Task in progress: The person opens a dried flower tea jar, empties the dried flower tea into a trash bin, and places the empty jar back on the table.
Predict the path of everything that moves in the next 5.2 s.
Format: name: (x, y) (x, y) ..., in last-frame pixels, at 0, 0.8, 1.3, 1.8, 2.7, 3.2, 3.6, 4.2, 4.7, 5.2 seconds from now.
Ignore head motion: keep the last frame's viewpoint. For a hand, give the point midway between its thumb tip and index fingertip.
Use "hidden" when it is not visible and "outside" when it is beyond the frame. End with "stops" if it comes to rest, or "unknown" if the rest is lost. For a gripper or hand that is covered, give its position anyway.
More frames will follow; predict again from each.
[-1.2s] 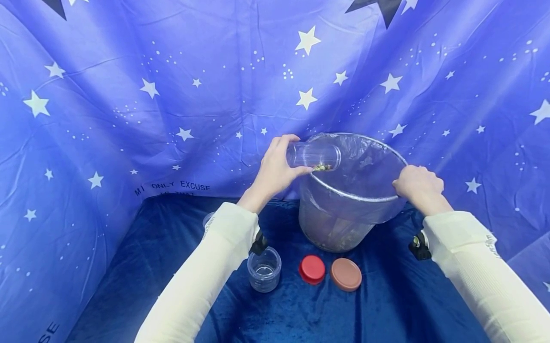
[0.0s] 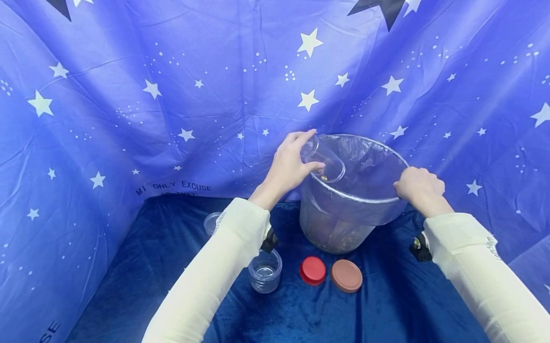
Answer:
tall clear open plastic jar: (323, 159) (328, 164) (326, 164) (320, 165) (313, 169) (309, 168) (303, 168) (288, 178) (280, 193) (272, 202)
left hand: (328, 146) (334, 154) (322, 155) (318, 159) (313, 172) (310, 172) (306, 173) (295, 183) (286, 195) (279, 205)

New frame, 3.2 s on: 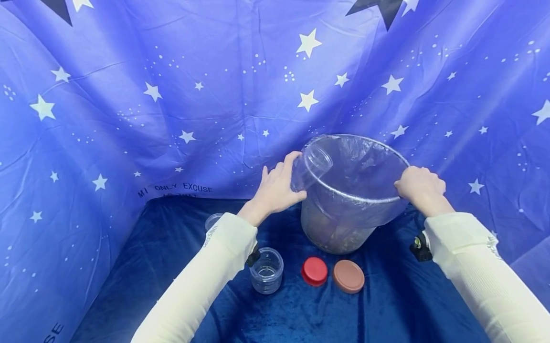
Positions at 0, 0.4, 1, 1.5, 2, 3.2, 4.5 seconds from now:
tall clear open plastic jar: (309, 169) (303, 168) (288, 178) (280, 194) (273, 203) (266, 224) (266, 229)
left hand: (310, 173) (306, 174) (295, 184) (287, 195) (279, 205) (274, 225) (274, 232)

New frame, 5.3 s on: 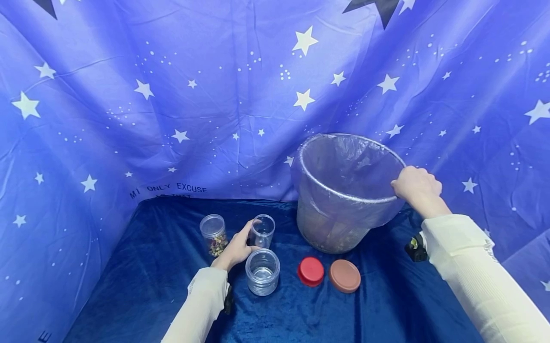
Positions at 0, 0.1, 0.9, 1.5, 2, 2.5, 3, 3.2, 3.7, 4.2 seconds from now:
left hand: (268, 236) (267, 237) (265, 237) (265, 238) (266, 239) (263, 240) (258, 239) (256, 235) (254, 227) (254, 223)
right hand: (409, 181) (409, 181) (409, 181) (410, 182) (410, 182) (410, 183) (412, 181) (411, 180) (411, 176) (415, 162)

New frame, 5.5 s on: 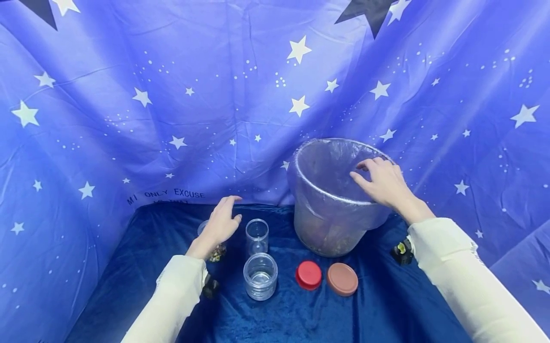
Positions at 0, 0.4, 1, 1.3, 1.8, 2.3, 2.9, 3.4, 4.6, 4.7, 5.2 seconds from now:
clear-lidded jar of dried flower tea: (215, 247) (215, 247) (215, 247) (215, 247) (215, 247) (215, 247) (211, 240) (211, 240) (217, 228) (218, 228) (225, 222)
left hand: (248, 206) (239, 204) (222, 198) (213, 196) (198, 217) (198, 229) (210, 243) (219, 246) (224, 234) (223, 234) (230, 228)
right hand: (362, 170) (345, 172) (323, 169) (307, 170) (278, 186) (264, 205) (260, 220) (262, 226) (262, 226) (260, 225) (252, 223)

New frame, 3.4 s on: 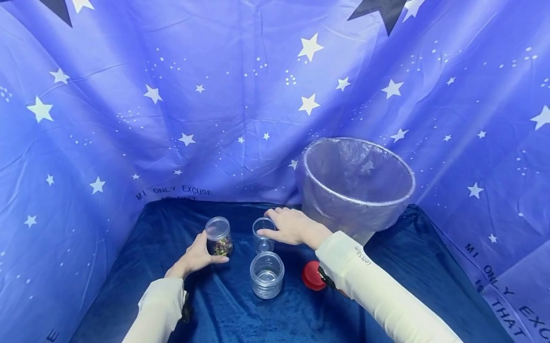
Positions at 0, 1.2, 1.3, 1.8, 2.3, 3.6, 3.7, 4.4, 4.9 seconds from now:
clear-lidded jar of dried flower tea: (219, 238) (225, 226) (226, 226) (234, 220) (244, 225) (259, 227) (260, 226) (268, 229) (270, 231)
left hand: (226, 244) (231, 232) (231, 232) (237, 226) (247, 230) (258, 232) (261, 232) (268, 234) (276, 236)
right hand: (269, 225) (269, 225) (268, 224) (259, 222) (257, 225) (271, 222) (271, 220) (280, 214) (285, 213)

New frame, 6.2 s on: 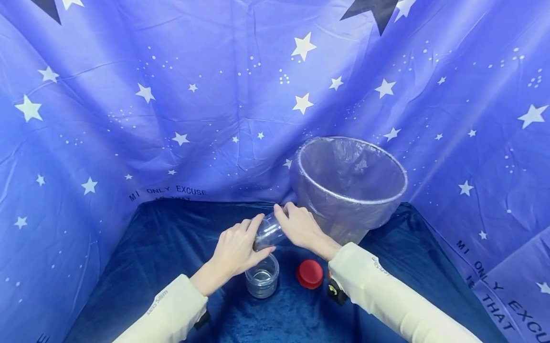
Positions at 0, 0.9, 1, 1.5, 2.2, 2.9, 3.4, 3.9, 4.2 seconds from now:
right hand: (286, 212) (291, 216) (290, 217) (286, 219) (283, 215) (281, 221) (283, 230) (282, 225) (287, 213)

